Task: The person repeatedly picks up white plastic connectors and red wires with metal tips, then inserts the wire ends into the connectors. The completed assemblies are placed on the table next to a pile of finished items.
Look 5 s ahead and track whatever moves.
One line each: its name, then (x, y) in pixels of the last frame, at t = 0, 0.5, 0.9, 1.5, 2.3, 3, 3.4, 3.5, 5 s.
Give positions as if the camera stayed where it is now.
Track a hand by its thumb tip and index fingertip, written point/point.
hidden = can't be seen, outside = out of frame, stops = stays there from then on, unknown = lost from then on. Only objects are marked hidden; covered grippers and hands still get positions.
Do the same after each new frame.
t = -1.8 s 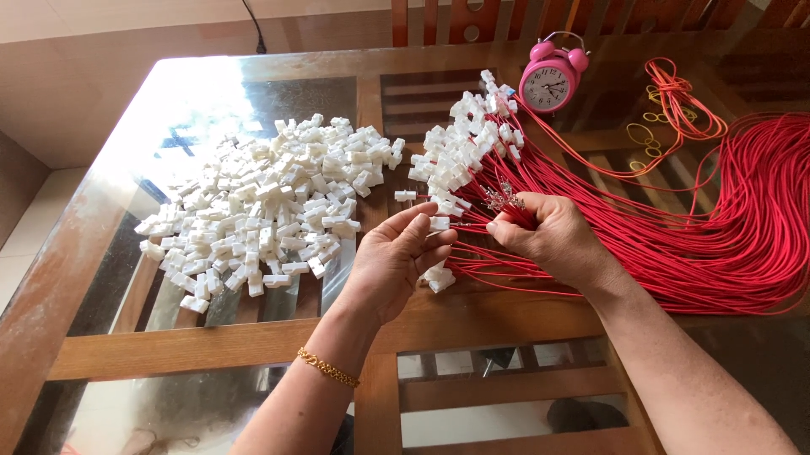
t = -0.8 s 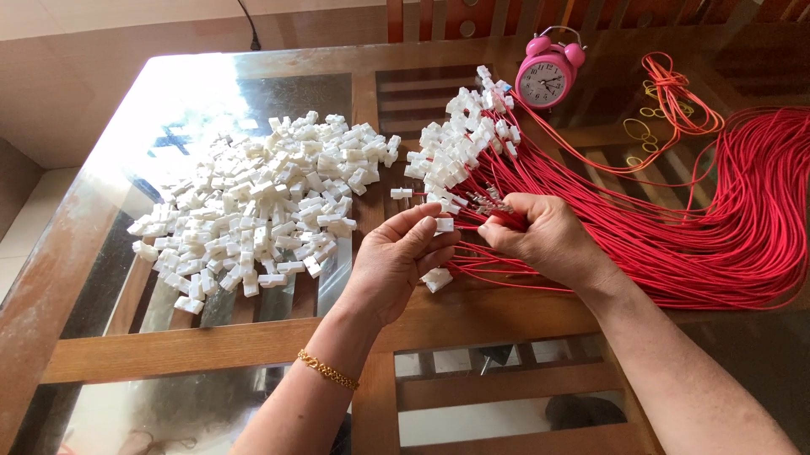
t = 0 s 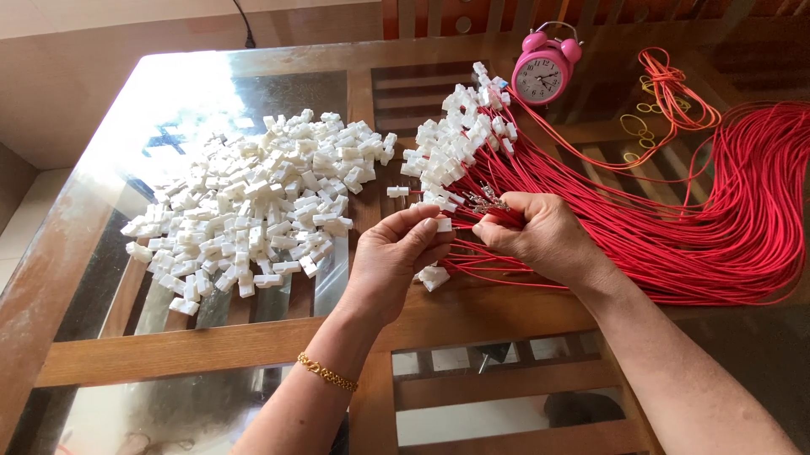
white plastic connector: (443, 225) (443, 225) (447, 226) (448, 228) (447, 227) (453, 231) (431, 226) (421, 220) hidden
left hand: (433, 221)/(437, 208) (434, 222)/(439, 210) (442, 229)/(442, 211) (444, 230)/(444, 213) (443, 229)/(442, 214) (450, 233)/(450, 218) (437, 227)/(433, 209) (434, 221)/(427, 201) (435, 219)/(440, 224)
right hand: (482, 232)/(483, 229) (479, 229)/(480, 226) (482, 231)/(483, 228) (484, 231)/(484, 228) (483, 233)/(484, 228) (478, 237)/(477, 234) (473, 212)/(472, 225) (474, 213)/(472, 226) (471, 223)/(471, 226)

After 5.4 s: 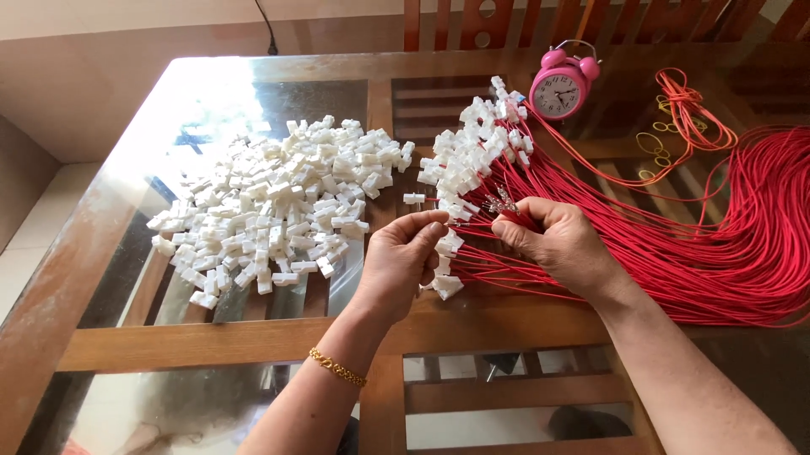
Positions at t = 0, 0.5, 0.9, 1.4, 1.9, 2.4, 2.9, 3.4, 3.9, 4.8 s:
bunch of red wires with metal tips: (510, 215) (516, 209) (509, 215) (511, 214) (521, 218) (524, 215) (527, 215) (523, 216) (522, 220) (512, 229)
white plastic connector: hidden hidden hidden hidden (441, 241) (441, 224) (442, 222) (448, 226) (452, 228) (453, 233)
left hand: (441, 227)/(446, 221) (375, 203)/(382, 188) (367, 241)/(362, 222) (385, 225)/(377, 218) (465, 252)/(455, 227) (446, 228)/(448, 208) (431, 217)/(434, 211) (442, 222)/(441, 219) (446, 223)/(446, 219) (448, 230)/(447, 225)
right hand: (493, 227)/(493, 227) (497, 219)/(499, 227) (492, 224)/(495, 237) (495, 224)/(499, 237) (499, 237)/(508, 244) (502, 237)/(510, 244) (504, 236)/(510, 243) (502, 237)/(505, 240) (502, 238)/(503, 239) (490, 239)/(490, 236)

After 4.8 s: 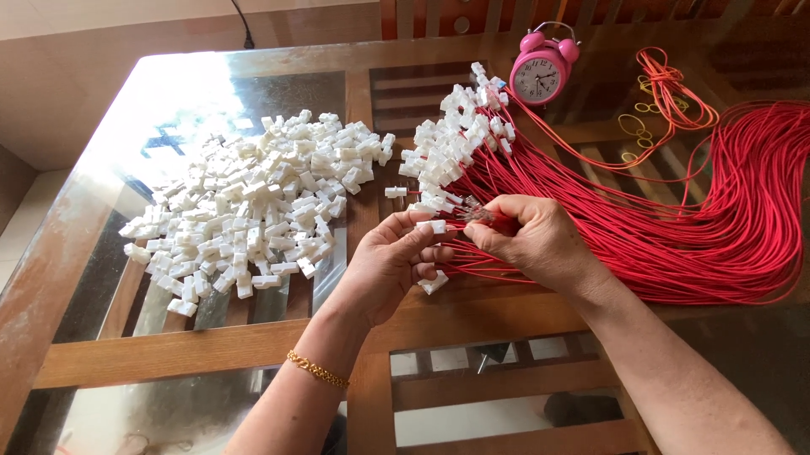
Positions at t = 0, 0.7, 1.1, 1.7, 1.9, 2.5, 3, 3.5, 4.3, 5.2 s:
bunch of red wires with metal tips: (494, 220) (490, 206) (476, 223) (483, 212) (484, 212) (484, 205) (472, 210) (481, 211) (507, 208) (495, 222)
white plastic connector: hidden hidden hidden hidden hidden hidden hidden (386, 214) (424, 232) (421, 238)
left hand: (428, 224)/(427, 218) (435, 228)/(428, 218) (446, 224)/(444, 208) (430, 224)/(437, 222) (438, 224)/(441, 220) (408, 213)/(406, 201) (347, 221)/(338, 212) (388, 225)/(386, 208) (411, 235)/(423, 225) (432, 251)/(425, 216)
right hand: (471, 231)/(472, 228) (463, 213)/(464, 225) (449, 236)/(463, 260) (462, 224)/(464, 229) (465, 226)/(465, 228) (466, 223)/(465, 220) (462, 224)/(461, 227) (470, 225)/(469, 228) (481, 222)/(482, 227) (476, 238)/(473, 232)

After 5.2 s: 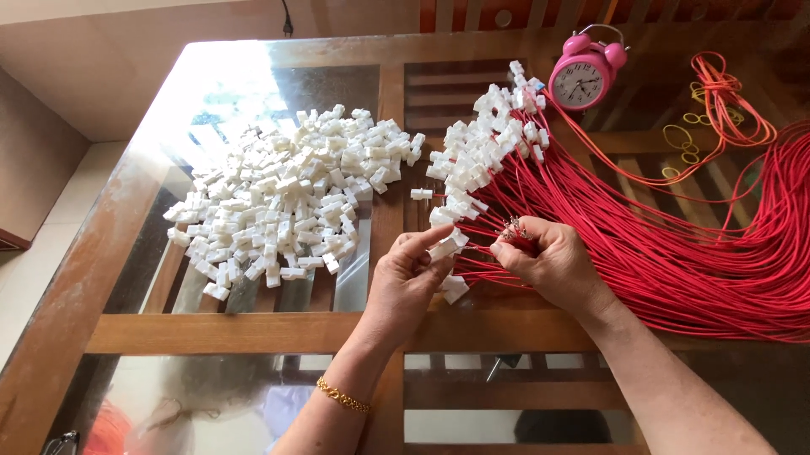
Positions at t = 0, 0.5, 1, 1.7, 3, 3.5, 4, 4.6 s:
white plastic connector: (442, 248) (446, 244) (439, 219) (444, 234) (457, 240) (462, 245) (441, 239) hidden
left hand: (451, 262)/(447, 226) (442, 249)/(448, 230) (434, 224)/(429, 219) (434, 230)/(433, 220) (449, 234)/(449, 225) (458, 241)/(457, 230) (454, 241)/(449, 223) (456, 242)/(457, 237)
right hand: (496, 250)/(494, 245) (492, 251)/(490, 246) (493, 245)/(493, 242) (492, 247)/(495, 248) (490, 253)/(488, 252) (486, 256)/(485, 254) (484, 241)/(488, 252) (477, 246)/(487, 267)

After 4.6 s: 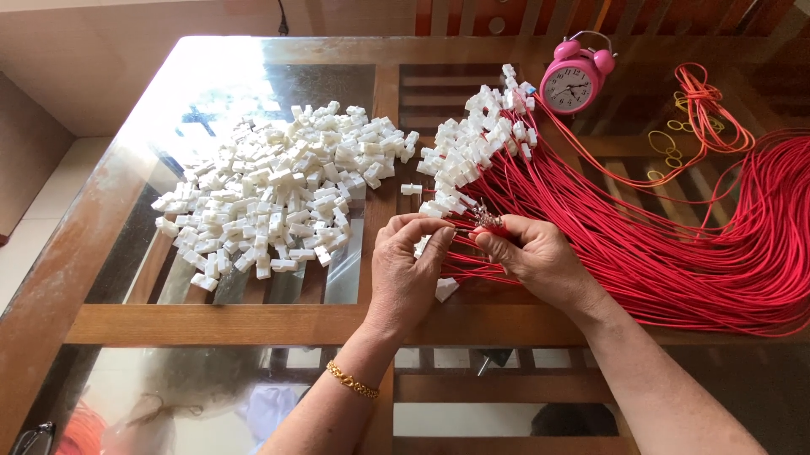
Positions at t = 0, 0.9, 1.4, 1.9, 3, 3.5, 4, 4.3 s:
left hand: (449, 231)/(451, 226) (440, 226)/(441, 224) (358, 230)/(343, 215) (413, 222)/(417, 200) (431, 231)/(425, 196) (441, 235)/(431, 198) stops
right hand: (471, 234)/(480, 256) (485, 234)/(484, 245) (470, 237)/(472, 236) (487, 229)/(487, 235) (484, 236)/(484, 235) (480, 241)/(481, 240) stops

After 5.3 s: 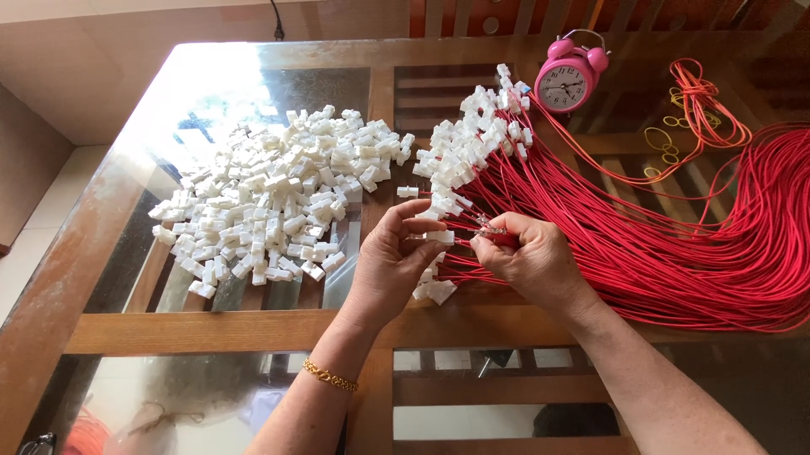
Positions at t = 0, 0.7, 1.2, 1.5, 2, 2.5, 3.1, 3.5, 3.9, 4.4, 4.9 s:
bunch of red wires with metal tips: (497, 235) (499, 236) (497, 237) (498, 236) (496, 235) (488, 234) (477, 241) (484, 232) (488, 232) (494, 221) (496, 225)
white plastic connector: (439, 238) (444, 241) (444, 242) (446, 243) (446, 242) (447, 243) (424, 249) hidden hidden hidden hidden
left hand: (442, 247)/(429, 202) (447, 250)/(434, 204) (447, 253)/(437, 207) (448, 253)/(437, 208) (449, 253)/(439, 210) (453, 252)/(442, 210) (459, 243)/(458, 234) (438, 231)/(440, 235) (435, 229)/(437, 235) (345, 262)/(346, 240) (379, 246)/(381, 237)
right hand: (474, 244)/(475, 243) (469, 244)/(470, 242) (475, 251)/(473, 247) (477, 249)/(477, 246) (476, 249)/(474, 245) (468, 241)/(467, 243) (463, 250)/(466, 261) (464, 242)/(464, 245) (470, 238)/(466, 244) (481, 230)/(479, 246) (480, 232)/(479, 246)

